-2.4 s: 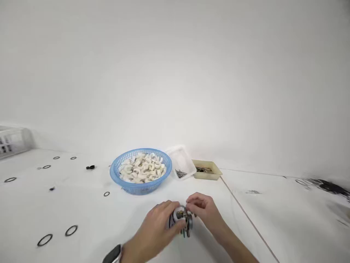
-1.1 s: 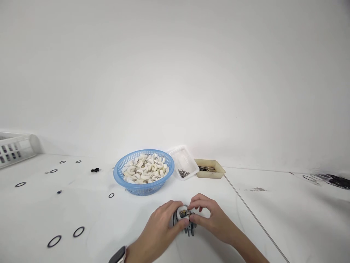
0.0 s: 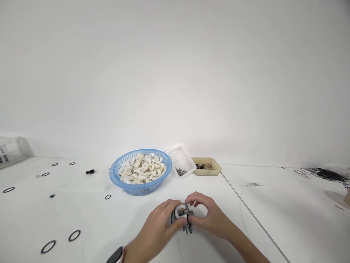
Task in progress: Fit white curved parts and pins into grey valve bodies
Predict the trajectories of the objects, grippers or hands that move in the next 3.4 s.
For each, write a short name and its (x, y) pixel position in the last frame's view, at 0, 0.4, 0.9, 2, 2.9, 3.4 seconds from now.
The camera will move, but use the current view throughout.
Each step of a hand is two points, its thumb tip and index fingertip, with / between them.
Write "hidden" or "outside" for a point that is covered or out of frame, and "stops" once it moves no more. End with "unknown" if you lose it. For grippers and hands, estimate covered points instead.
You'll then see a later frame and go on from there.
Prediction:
grey valve body: (183, 218) (185, 217) (251, 180) (261, 188) stops
left hand: (184, 216)/(185, 207) (174, 201)/(178, 199) (180, 214)/(183, 210) (180, 216)/(184, 210) (184, 221)/(187, 212) (186, 223)/(187, 213)
right hand: (191, 219)/(186, 206) (183, 231)/(177, 203) (243, 175)/(246, 167) outside (251, 184)/(255, 177) (250, 184)/(254, 178)

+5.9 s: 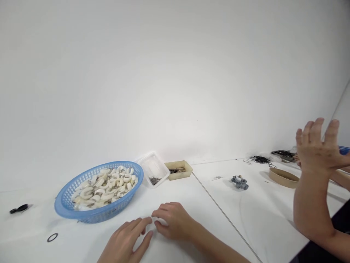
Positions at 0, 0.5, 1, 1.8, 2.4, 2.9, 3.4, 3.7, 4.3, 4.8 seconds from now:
left hand: (151, 232)/(153, 224) (155, 239)/(158, 227) (154, 244)/(158, 227) (151, 243)/(158, 234) (147, 230)/(149, 223) (130, 209)/(130, 209) (126, 207)/(129, 207) (127, 206)/(129, 207) (127, 208)/(130, 208) (130, 211)/(130, 209)
right hand: (158, 223)/(153, 219) (159, 225)/(153, 222) (159, 226)/(153, 224) (161, 227)/(156, 227) (161, 222)/(159, 227) (161, 218)/(161, 227) (162, 223)/(160, 232) (160, 228)/(160, 237) (160, 229)/(159, 237) (161, 230)/(158, 235)

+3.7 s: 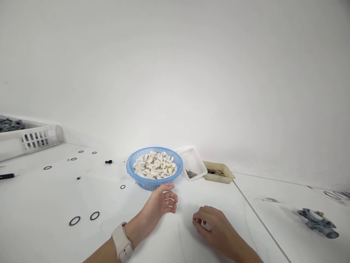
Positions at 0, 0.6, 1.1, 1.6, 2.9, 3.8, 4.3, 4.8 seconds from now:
left hand: (172, 185)/(173, 187) (172, 187)/(173, 188) (174, 190)/(173, 189) (174, 190)/(173, 189) (176, 192)/(176, 191) (180, 194)/(180, 201) (184, 197)/(181, 204) (183, 200)/(180, 205)

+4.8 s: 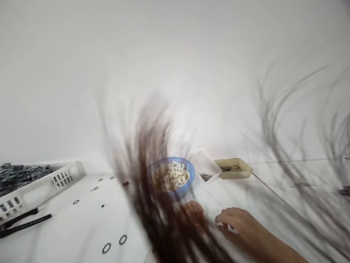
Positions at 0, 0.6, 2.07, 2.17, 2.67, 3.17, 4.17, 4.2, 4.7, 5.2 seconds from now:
grey valve body: hidden hidden hidden hidden (80, 184) (80, 184) (122, 187) (122, 188) (131, 163) outside
left hand: (201, 207)/(200, 213) (201, 207)/(201, 214) (200, 208)/(201, 215) (200, 208)/(201, 215) (212, 245)/(219, 245) (130, 182)/(133, 180) (125, 188)/(121, 184) (125, 188)/(121, 184) (135, 168)/(132, 147) outside/(211, 249)
right hand: (222, 223)/(223, 231) (221, 224)/(220, 229) (222, 228)/(220, 234) (222, 228)/(220, 233) (224, 215)/(223, 221) (225, 215)/(224, 222) (226, 213)/(226, 220) (226, 212)/(226, 220) (227, 214)/(226, 222) (228, 211)/(227, 218)

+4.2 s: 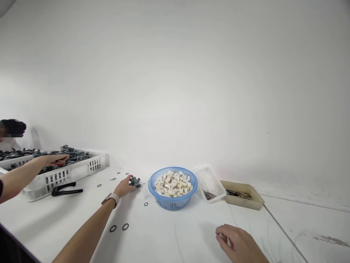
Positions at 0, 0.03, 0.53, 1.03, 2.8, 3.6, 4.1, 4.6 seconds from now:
grey valve body: (135, 182) (134, 182) (146, 162) outside hidden (169, 256) (160, 250) (157, 251)
left hand: (136, 183)/(134, 179) (136, 183)/(134, 179) (148, 167)/(149, 150) outside/(196, 260) (203, 262)/(205, 251) outside/(187, 256) outside/(188, 257) outside/(190, 253)
right hand: (220, 234)/(219, 242) (220, 234)/(219, 242) (220, 234)/(218, 243) (222, 232)/(221, 239) (182, 184)/(178, 175) (184, 238)/(184, 220) outside/(178, 227) outside/(177, 227)

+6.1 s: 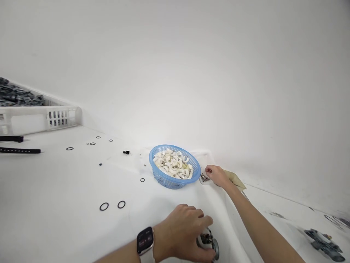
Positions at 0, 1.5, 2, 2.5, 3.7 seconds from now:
grey valve body: (208, 243) (209, 242) (207, 240) (209, 241) (240, 220)
white curved plastic part: (203, 241) (202, 233) (201, 233) (203, 233) (239, 218)
left hand: (214, 259)/(206, 230) (208, 244)/(206, 232) (207, 247)/(204, 231) (209, 250)/(206, 230) (208, 220)/(200, 219)
right hand: (204, 171)/(205, 172) (214, 223)/(215, 226) (218, 247)/(213, 229) (218, 243)/(214, 230) (245, 231)/(239, 206)

